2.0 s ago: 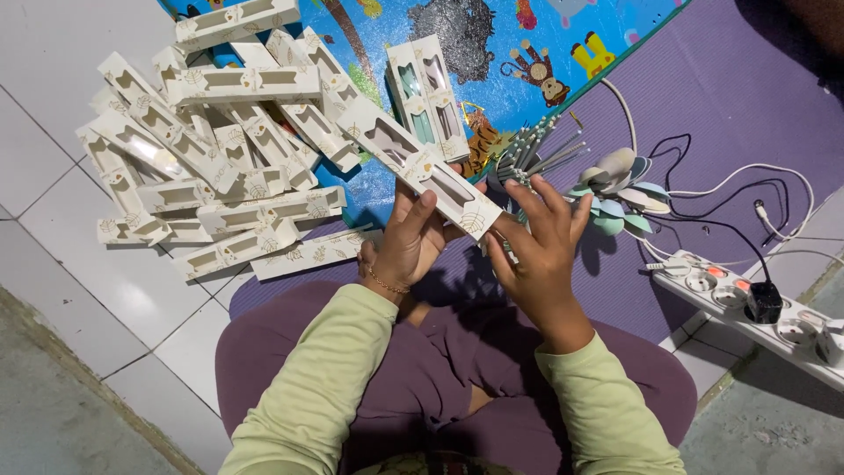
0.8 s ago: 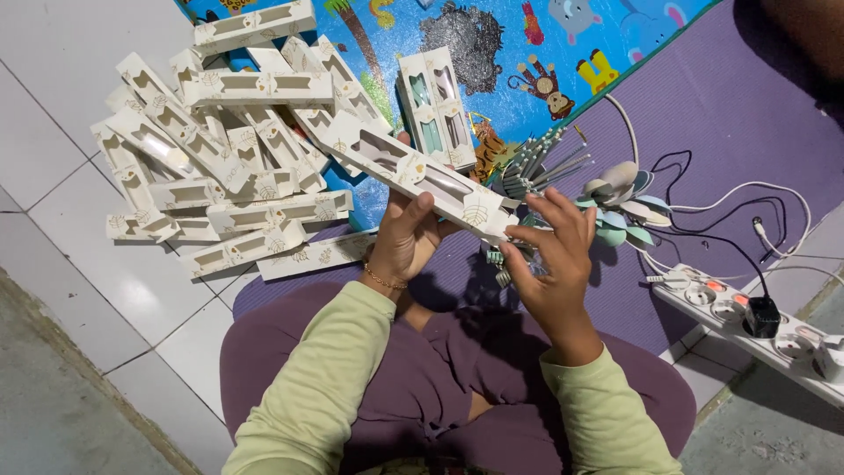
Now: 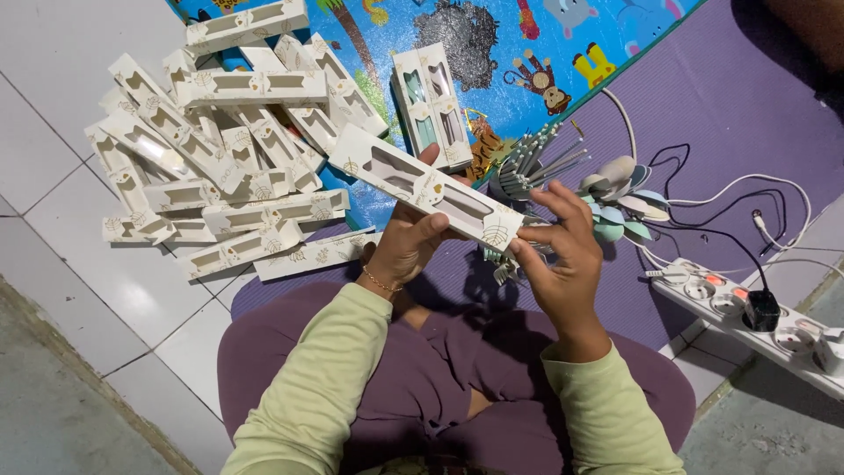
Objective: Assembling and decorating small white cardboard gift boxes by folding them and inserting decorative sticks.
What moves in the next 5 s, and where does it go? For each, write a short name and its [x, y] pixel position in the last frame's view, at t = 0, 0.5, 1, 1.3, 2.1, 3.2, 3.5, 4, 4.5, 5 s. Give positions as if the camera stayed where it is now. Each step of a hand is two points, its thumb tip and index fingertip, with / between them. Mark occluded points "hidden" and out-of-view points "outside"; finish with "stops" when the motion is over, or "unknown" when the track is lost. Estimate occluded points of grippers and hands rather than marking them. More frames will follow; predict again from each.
white cardboard gift box with windows: [425, 189] [413, 183] [428, 192] [434, 194] [442, 193] [447, 198] [448, 199] [444, 194] [470, 224] [468, 226]
pale plastic chopstick: hidden hidden hidden hidden hidden [572, 165] [593, 160] [637, 149] [585, 219] [572, 208]
pale plastic chopstick: [462, 208] [481, 207] [463, 213] [465, 215] hidden hidden hidden hidden hidden hidden
left hand: [446, 218]/[429, 148] [428, 208]/[414, 142] [443, 219]/[443, 158] [444, 217]/[451, 166] [437, 194]/[456, 172] [436, 198]/[457, 164] [436, 198]/[460, 172] [434, 198]/[453, 163] [458, 233]/[498, 206] [451, 232]/[497, 207]
right hand: [508, 237]/[516, 235] [540, 238]/[553, 234] [512, 241]/[512, 231] [511, 241]/[513, 233] [591, 177]/[600, 157] [608, 160]/[605, 151] [562, 146]/[562, 111] [714, 152]/[726, 133] [677, 199]/[697, 181] [604, 195]/[641, 154]

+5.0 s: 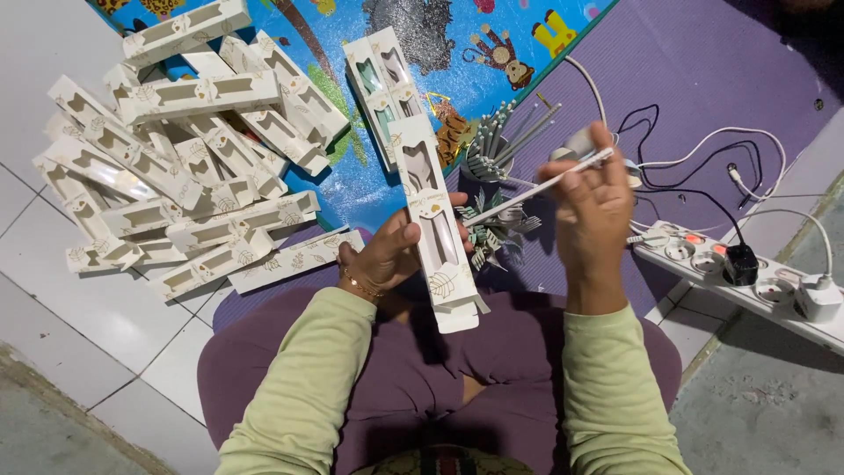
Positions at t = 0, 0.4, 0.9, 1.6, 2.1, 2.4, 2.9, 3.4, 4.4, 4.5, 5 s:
white cardboard gift box with windows: [433, 218] [429, 212] [420, 210] [351, 163] [365, 165] [372, 170] [380, 171] stops
pale plastic chopstick: [538, 187] [533, 179] [548, 174] [462, 204] [469, 203] [428, 190] [419, 195] [411, 191] [421, 188] [418, 188] [406, 189]
left hand: [413, 227]/[463, 194] [414, 224]/[453, 190] [402, 217]/[447, 176] [340, 171]/[357, 131] [357, 177]/[365, 133] [363, 180]/[373, 134] [376, 187]/[390, 139] [372, 185]/[391, 139] [367, 181]/[384, 135] [370, 185]/[389, 139] [376, 188]/[392, 140]
right hand: [568, 170]/[602, 124] [514, 195]/[526, 151] [514, 190]/[485, 184] [518, 232]/[516, 217] [515, 230]/[512, 215] [517, 233]/[490, 211] [486, 233]/[476, 215] [484, 226]/[480, 211] [495, 213]/[486, 209] [487, 218]/[479, 211] [473, 224]/[468, 218]

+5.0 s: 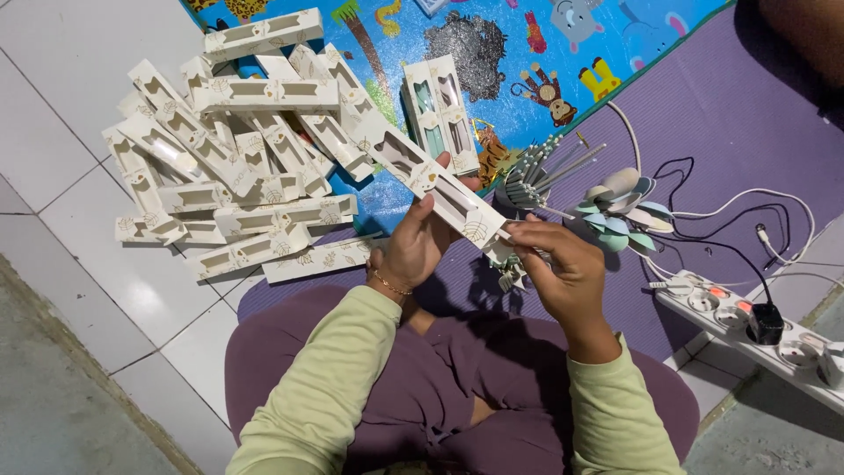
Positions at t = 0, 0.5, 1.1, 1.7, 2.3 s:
white cardboard gift box with windows: [431, 182] [433, 185] [449, 193] [450, 192] [464, 200]
left hand: [425, 198]/[444, 155] [426, 200]/[449, 158] [440, 206]/[473, 172] [438, 207]/[466, 171] [446, 192]/[438, 163]
right hand: [515, 243]/[511, 237] [508, 239]/[518, 233] [487, 255]/[505, 218] [495, 253]/[495, 220] [519, 238]/[521, 211]

